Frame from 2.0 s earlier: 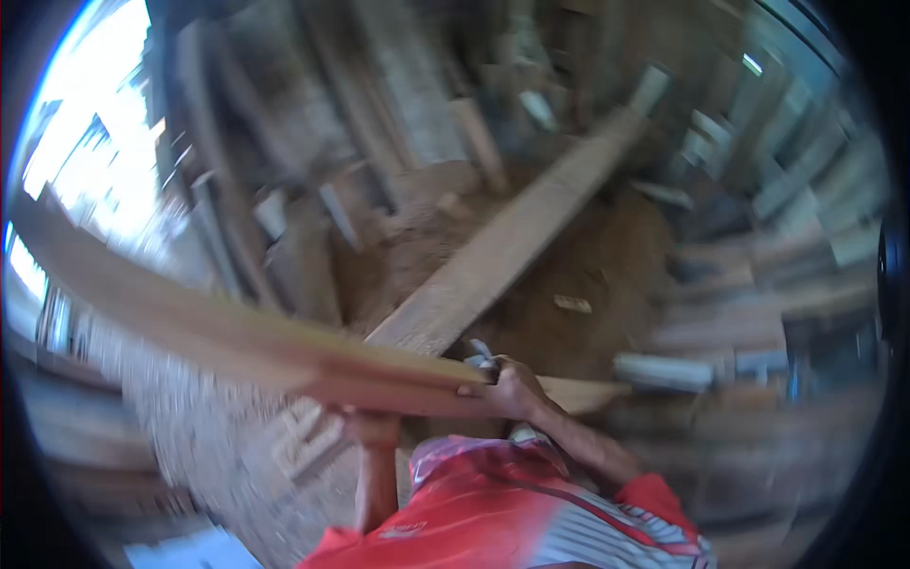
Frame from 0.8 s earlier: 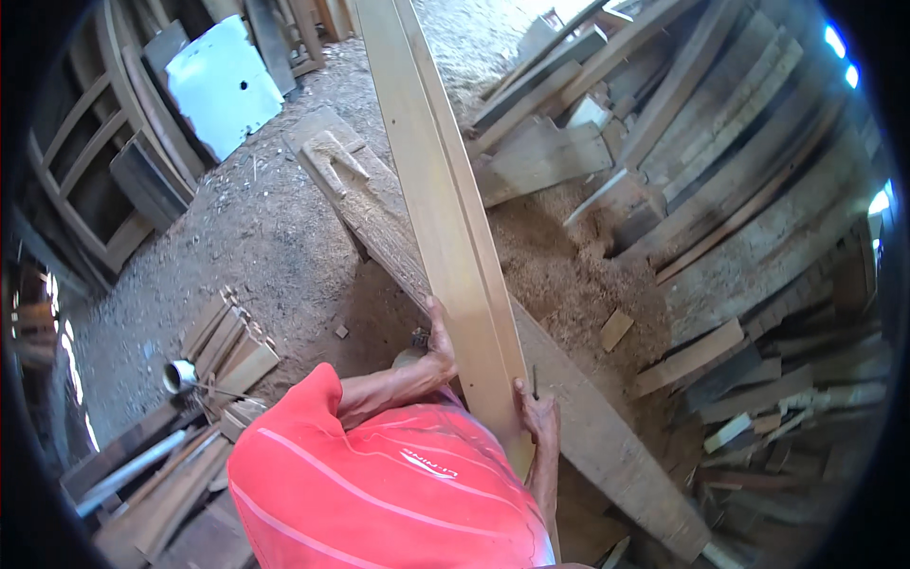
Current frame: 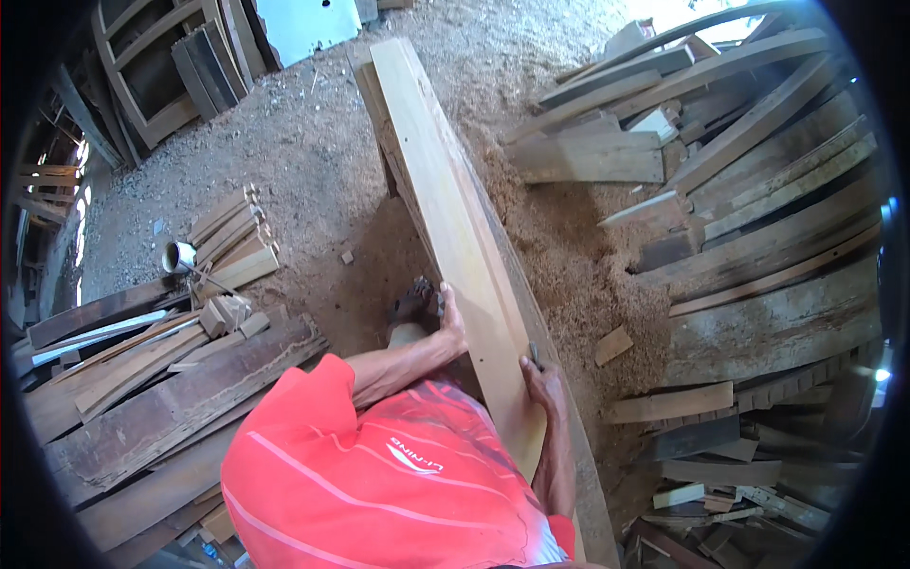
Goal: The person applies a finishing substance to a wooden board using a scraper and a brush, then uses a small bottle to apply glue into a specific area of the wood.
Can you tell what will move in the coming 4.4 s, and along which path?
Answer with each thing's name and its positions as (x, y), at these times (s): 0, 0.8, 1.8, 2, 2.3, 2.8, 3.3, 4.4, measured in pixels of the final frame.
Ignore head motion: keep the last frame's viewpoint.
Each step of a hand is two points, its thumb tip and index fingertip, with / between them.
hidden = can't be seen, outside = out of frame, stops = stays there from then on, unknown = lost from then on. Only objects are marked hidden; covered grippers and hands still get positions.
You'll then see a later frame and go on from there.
long pale wooden board: (483, 313) (489, 328) (491, 346) (497, 340) (498, 289) stops
metal scraper with wooden handle: (535, 356) (542, 342) (521, 427) (520, 412) (490, 369) (427, 239) (416, 125) (401, 77)
left hand: (440, 288)/(472, 293) (449, 275)/(480, 286) (476, 330)/(494, 293) (473, 331)/(492, 296) (426, 311)/(432, 290) (262, 270)/(264, 277) (276, 236)/(277, 247) (255, 104)/(254, 111)
right hand: (524, 358)/(532, 377) (532, 345)/(541, 343) (503, 438)/(530, 430) (500, 424)/(534, 416) (469, 384)/(503, 371) (415, 256)/(437, 238) (404, 136)/(429, 125) (383, 86)/(401, 84)

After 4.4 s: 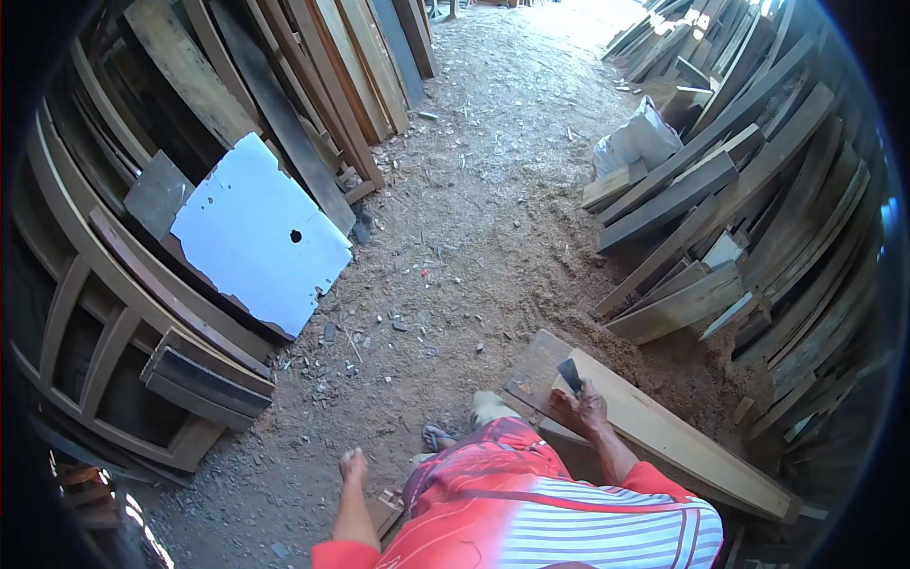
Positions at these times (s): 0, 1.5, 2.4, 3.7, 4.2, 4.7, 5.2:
metal scraper with wooden handle: (572, 377) (545, 215) (534, 73) (543, 28) (532, 17) (523, 7) outside
left hand: (358, 449)/(361, 454) (404, 193)/(403, 202) (440, 106)/(439, 113) (474, 39)/(474, 42) (484, 18)/(484, 21) (484, 9)/(482, 12) (480, 9)/(481, 12)
right hand: (564, 399)/(580, 387) (544, 216)/(542, 224) (532, 72)/(534, 78) (540, 28)/(541, 31) (532, 28)/(535, 33) (528, 18)/(530, 22) outside/(517, 2)

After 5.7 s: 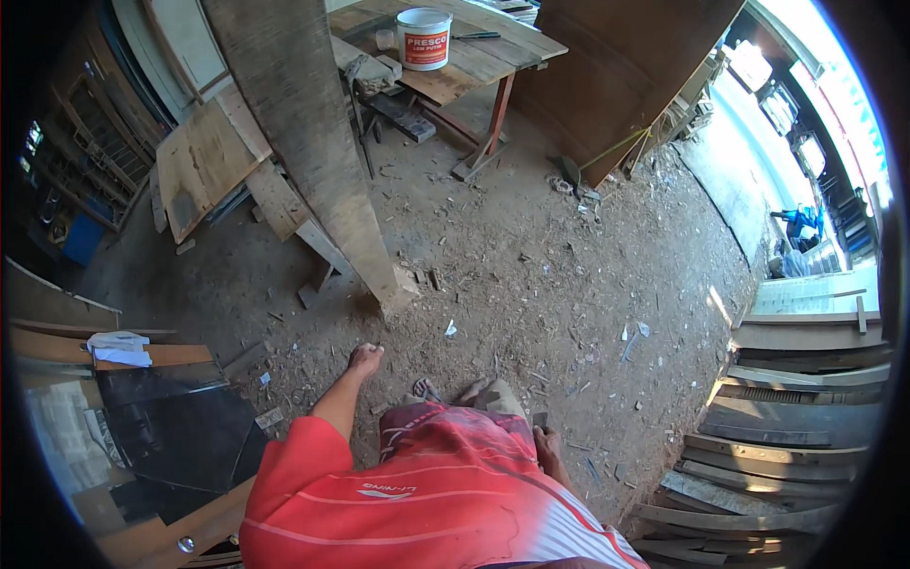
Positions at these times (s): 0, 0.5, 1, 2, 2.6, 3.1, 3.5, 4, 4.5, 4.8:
metal scraper with wooden handle: (540, 424) (555, 347) (588, 323) (545, 382) (518, 486) (468, 525) (437, 544) (403, 563) outside outside
white plastic bucket with red label: (424, 38) (424, 38) (436, 37) (509, 67) (632, 398) (601, 533) outside outside outside outside
paintbrush with orange-tipped handle: hidden hidden hidden (505, 82) (610, 397) (588, 519) outside outside outside outside
left hand: (386, 349)/(380, 353) (438, 254)/(433, 262) (433, 48)/(425, 60) (485, 79)/(486, 74) (608, 365)/(614, 370) (602, 499)/(606, 502) (599, 567)/(599, 566) outside outside outside
right hand: (536, 429)/(537, 433) (548, 342)/(547, 351) (581, 319)/(577, 324) (541, 378)/(535, 384) (518, 479)/(510, 476) (440, 487)/(435, 480) (429, 489)/(426, 479) (410, 561)/(408, 553) outside outside

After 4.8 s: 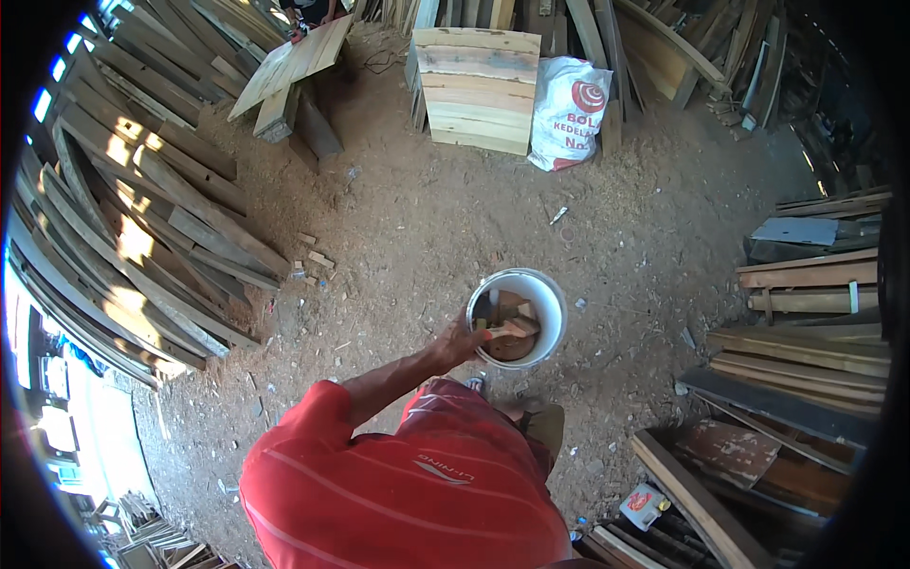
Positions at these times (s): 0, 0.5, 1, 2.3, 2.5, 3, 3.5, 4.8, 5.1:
metal scraper with wooden handle: (591, 447) (661, 379) (706, 321) (762, 210) (764, 199) (767, 175) (758, 138) (708, 68) (693, 58)
white plastic bucket with red label: (516, 319) (658, 254) (709, 190) (752, 118) (759, 109) (755, 90) (741, 76) (690, 26) (676, 13)
paintbrush with orange-tipped handle: (508, 331) (656, 265) (709, 197) (753, 121) (759, 111) (756, 93) (742, 78) (693, 28) (678, 14)
left hand: (494, 333)/(488, 305) (646, 266)/(634, 244) (710, 197)/(697, 186) (752, 118)/(743, 115) (758, 108)/(750, 105) (755, 91)/(747, 87) (741, 79)/(733, 73) (697, 29)/(691, 29) (682, 16)/(675, 14)
right hand: (547, 475)/(548, 480) (653, 399)/(654, 404) (704, 333)/(706, 338) (756, 209)/(760, 206) (758, 217)/(759, 221) (766, 177)/(767, 179) (759, 141)/(760, 143) (709, 70)/(710, 72) (698, 66)/(700, 67)

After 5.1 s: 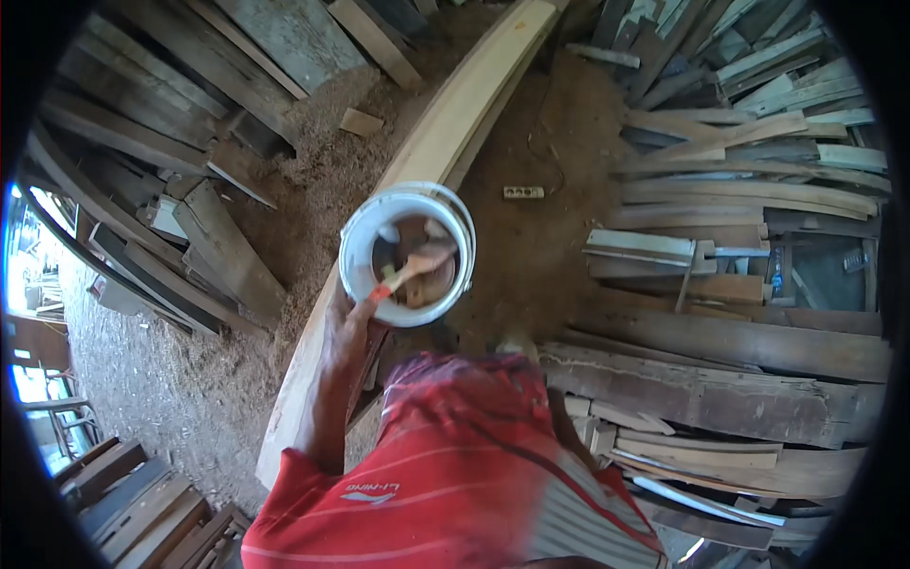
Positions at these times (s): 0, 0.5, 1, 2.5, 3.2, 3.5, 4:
metal scraper with wooden handle: (562, 359) (559, 265) (571, 147) hidden hidden hidden hidden
white plastic bucket with red label: (407, 256) (415, 140) (438, 109) (447, 95) (439, 89) (429, 74) (442, 89)
paintbrush with orange-tipped handle: (412, 269) (426, 154) (447, 120) (443, 116) (447, 99) (447, 98) (453, 111)
left hand: (375, 300)/(366, 260) (403, 181)/(387, 162) (429, 136)/(414, 129) (437, 115)/(412, 122) (446, 114)/(389, 115) (471, 102)/(421, 87) (462, 117)/(446, 103)
right hand: (543, 385)/(546, 390) (556, 268)/(555, 276) (575, 159)/(572, 163) (464, 122)/(446, 120) (456, 103)/(443, 105) (446, 112)/(425, 107) (450, 93)/(439, 94)

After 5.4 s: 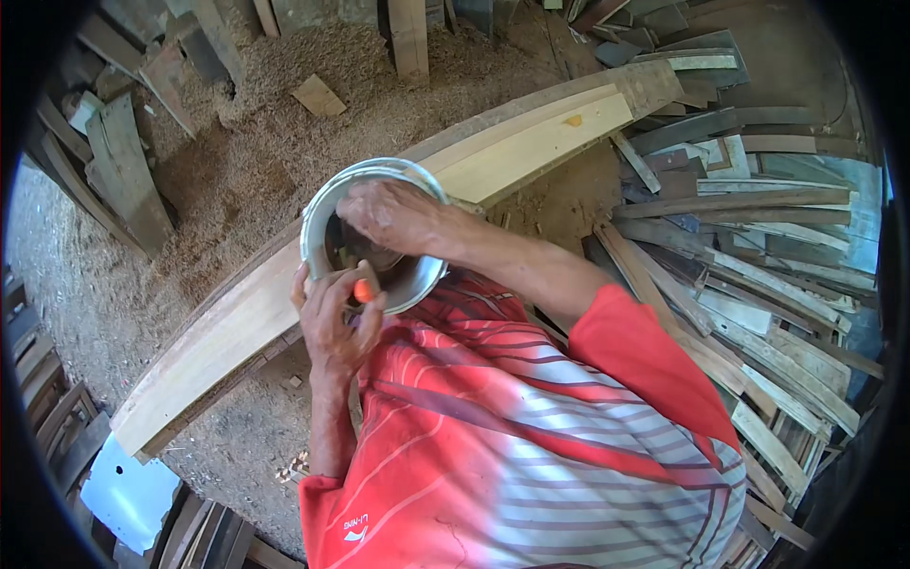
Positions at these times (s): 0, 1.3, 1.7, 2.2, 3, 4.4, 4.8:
white plastic bucket with red label: (375, 238) (354, 249) (352, 250) (353, 249) (354, 250) (349, 252) (346, 253)
paintbrush with orange-tipped handle: (365, 282) (304, 301) (303, 301) (306, 300) (304, 300) (297, 301) (294, 302)
left hand: (378, 296)/(362, 274) (323, 286)/(284, 270) (321, 287)/(286, 270) (323, 285)/(283, 268) (322, 285)/(284, 268) (316, 289)/(280, 270) (313, 290)/(277, 272)
right hand: (355, 223)/(355, 218) (553, 148)/(553, 148) (552, 149)/(553, 148) (552, 152)/(552, 148) (551, 148)/(551, 145) (552, 161)/(546, 144) (550, 170)/(545, 147)

